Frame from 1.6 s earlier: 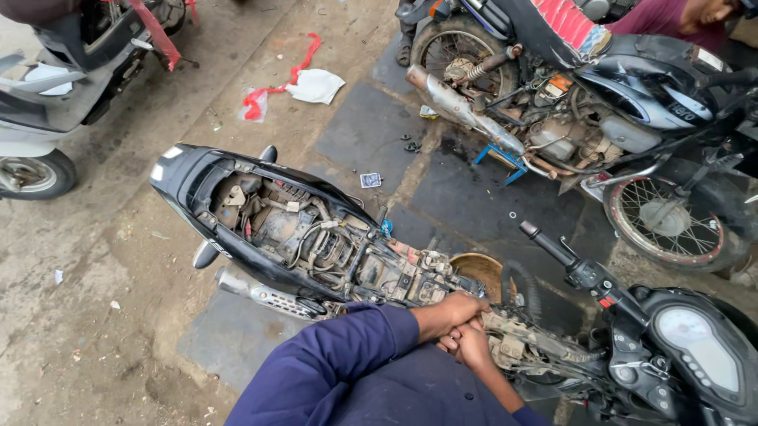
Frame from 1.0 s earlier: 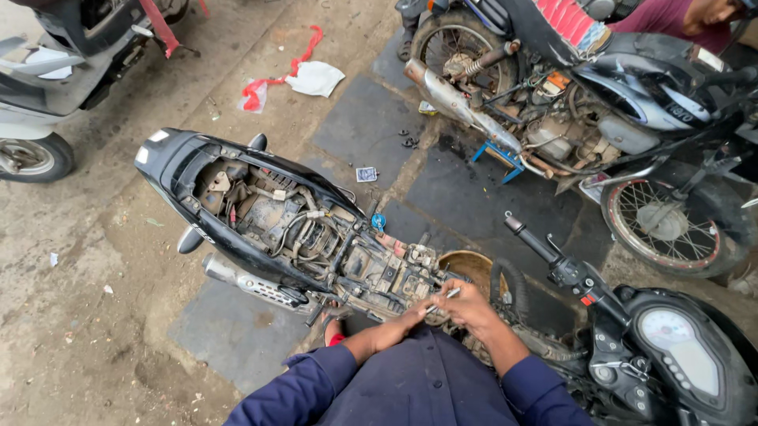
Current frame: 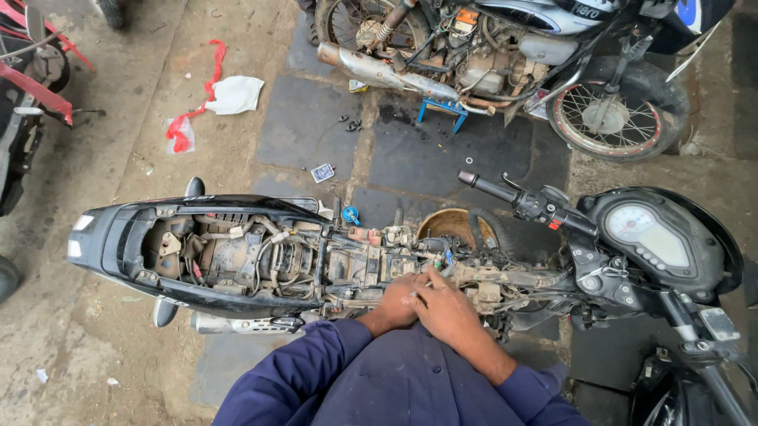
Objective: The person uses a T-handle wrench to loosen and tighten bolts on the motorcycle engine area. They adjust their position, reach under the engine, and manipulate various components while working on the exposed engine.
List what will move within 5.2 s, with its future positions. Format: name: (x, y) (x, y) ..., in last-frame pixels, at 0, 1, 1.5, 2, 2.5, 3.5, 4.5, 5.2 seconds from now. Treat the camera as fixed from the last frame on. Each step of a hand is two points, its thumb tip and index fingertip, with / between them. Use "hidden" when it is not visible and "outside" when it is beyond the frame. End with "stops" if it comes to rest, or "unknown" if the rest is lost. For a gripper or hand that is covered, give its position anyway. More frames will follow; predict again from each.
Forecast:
metal T-handle socket wrench: (431, 278) (413, 262) (408, 259) (413, 267) (413, 266) (419, 269) (412, 257) (440, 257)
left hand: (430, 301)/(430, 285) (413, 281)/(413, 274) (415, 285)/(417, 272) (421, 292)/(424, 278) (415, 282)/(413, 272) (418, 280)/(418, 269) (418, 287)/(422, 278) (401, 281)/(405, 277)
right hand: (406, 299)/(413, 283) (413, 278)/(407, 265) (405, 275)/(402, 261) (393, 290)/(402, 277) (398, 299)/(412, 295) (403, 265)/(423, 252) (413, 290)/(424, 270) (444, 265)/(453, 264)

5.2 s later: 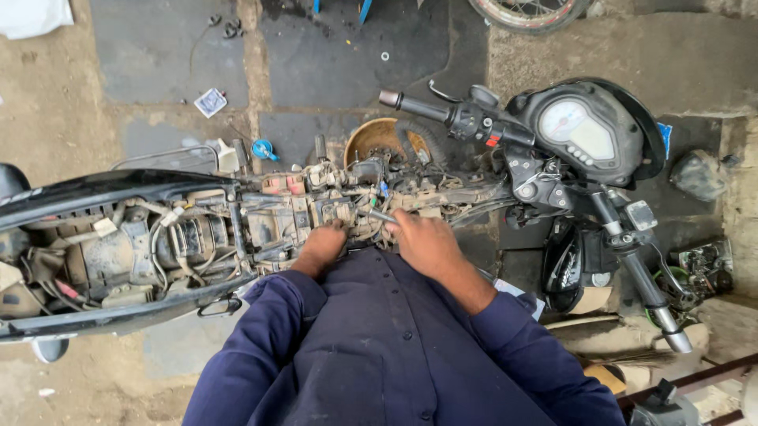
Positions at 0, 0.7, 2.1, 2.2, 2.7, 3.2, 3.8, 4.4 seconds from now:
metal T-handle socket wrench: (381, 217) (368, 194) (363, 198) (366, 198) (399, 195) (424, 214) (393, 232) (411, 244)
left hand: (343, 236)/(346, 230) (343, 244)/(347, 236) (335, 249)/(336, 244) (338, 254)/(337, 250) (328, 236)/(333, 245) (328, 219)/(347, 222) (314, 225)/(319, 225) (226, 218)/(230, 218)
right hand: (387, 227)/(397, 221) (369, 203)/(378, 198) (367, 205)/(377, 202) (370, 204)/(380, 201) (436, 189)/(432, 196) (480, 199)/(473, 207) (446, 227)/(438, 233) (438, 242)/(435, 241)

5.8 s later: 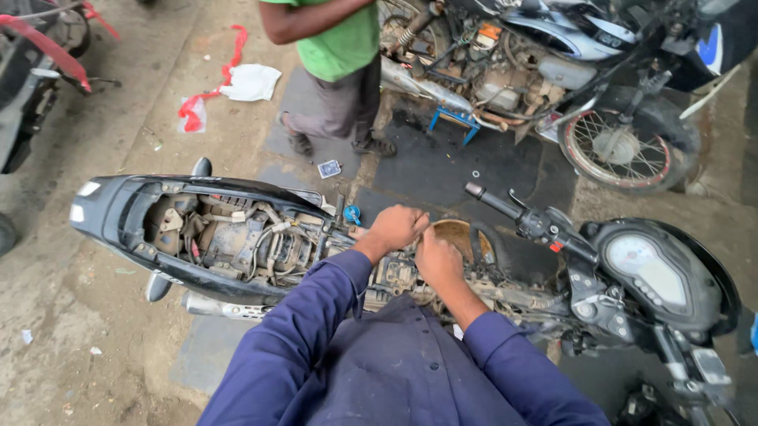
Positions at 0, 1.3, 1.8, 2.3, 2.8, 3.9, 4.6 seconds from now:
metal T-handle socket wrench: hidden (413, 232) (408, 227) (414, 226) (419, 225) (426, 219) (419, 246)
left hand: (429, 217)/(418, 226) (391, 270)/(384, 264) (414, 250)/(413, 242) (419, 269)/(421, 261) (414, 253)/(413, 248) (433, 252)/(435, 244) (417, 254)/(414, 246)
right hand: (423, 242)/(427, 226) (402, 221)/(406, 216) (381, 267)/(395, 258) (398, 232)/(412, 222) (403, 222)/(427, 224) (395, 247)/(403, 250) (414, 240)/(424, 235)

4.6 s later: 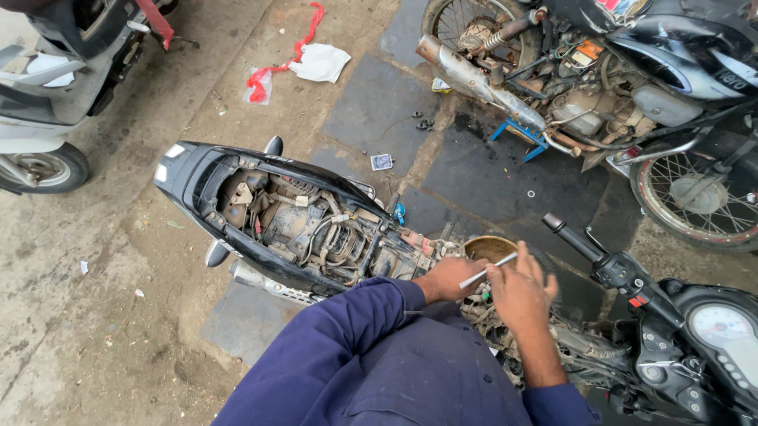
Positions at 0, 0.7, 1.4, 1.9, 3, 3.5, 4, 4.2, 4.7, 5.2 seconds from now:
metal T-handle socket wrench: (487, 271) (437, 263) hidden hidden (352, 285) (345, 290) (381, 286) (386, 286) stops
left hand: (481, 278)/(478, 269) (446, 265)/(444, 266) (418, 249)/(419, 247) (335, 266)/(336, 275) (364, 231)/(354, 256) (351, 235)/(351, 258) (404, 230)/(399, 252) (409, 236)/(403, 259) (421, 231)/(416, 253) (418, 225)/(432, 241)
right hand: (487, 267)/(495, 261) (472, 278)/(471, 276) (470, 266)/(468, 267) (463, 263)/(461, 263) (455, 268)/(454, 265) (443, 258)/(443, 252) (411, 268)/(414, 255) (448, 246)/(435, 251) (430, 249)/(418, 245) (426, 263)/(417, 250)

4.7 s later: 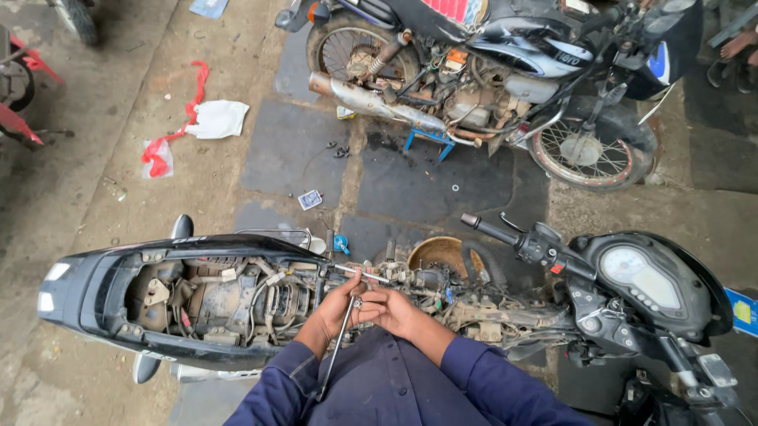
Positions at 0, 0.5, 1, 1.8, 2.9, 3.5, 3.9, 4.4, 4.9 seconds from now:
metal T-handle socket wrench: (340, 334) (336, 333) (310, 340) (316, 353) (288, 384) (297, 377) (301, 378) (301, 375) (348, 354)
dusty rectangular electronic module: (402, 314) (402, 314) (402, 314) hidden (398, 312) (443, 345) (446, 354) (434, 357) (434, 357)
left hand: (355, 268)/(356, 292) (350, 263)/(367, 275) (315, 282)/(310, 308) (318, 293)/(318, 316) (289, 321)/(287, 347) (301, 314)/(298, 339) (313, 316)/(307, 340) (327, 327)/(313, 346) (362, 353)/(352, 374)
right hand: (368, 283)/(355, 283) (367, 299)/(355, 289) (400, 290)/(390, 287) (334, 322)/(337, 317) (394, 334)/(394, 295) (443, 366)/(440, 326) (474, 359)/(461, 351) (444, 344)/(439, 300) (411, 326)/(418, 303)

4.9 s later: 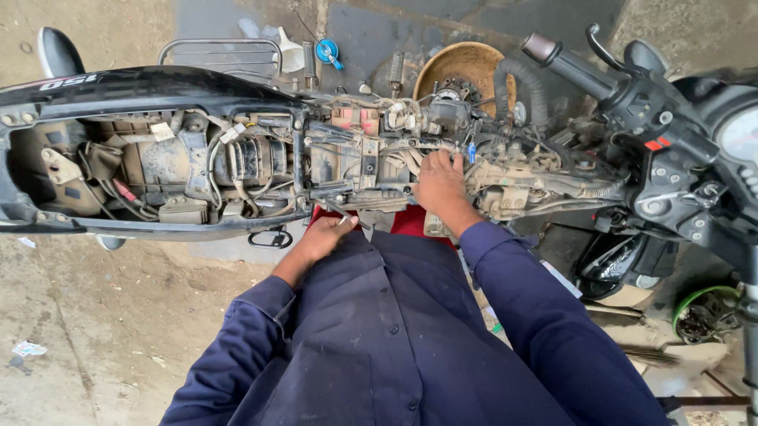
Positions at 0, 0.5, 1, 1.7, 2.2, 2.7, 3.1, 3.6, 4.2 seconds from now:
metal T-handle socket wrench: (339, 218) (351, 143) (350, 151) (326, 134) (323, 133) stops
left hand: (356, 217)/(346, 238) (367, 134)/(362, 159) (394, 120)/(383, 124) (368, 103)/(359, 110) stops
right hand: (416, 183)/(428, 154) (424, 180)/(425, 160) (426, 178)/(425, 160) (449, 191)/(470, 164) (446, 187)/(466, 165) (430, 202)/(425, 190) (428, 183)/(429, 182) (427, 196)/(430, 193) (432, 186)/(432, 179)

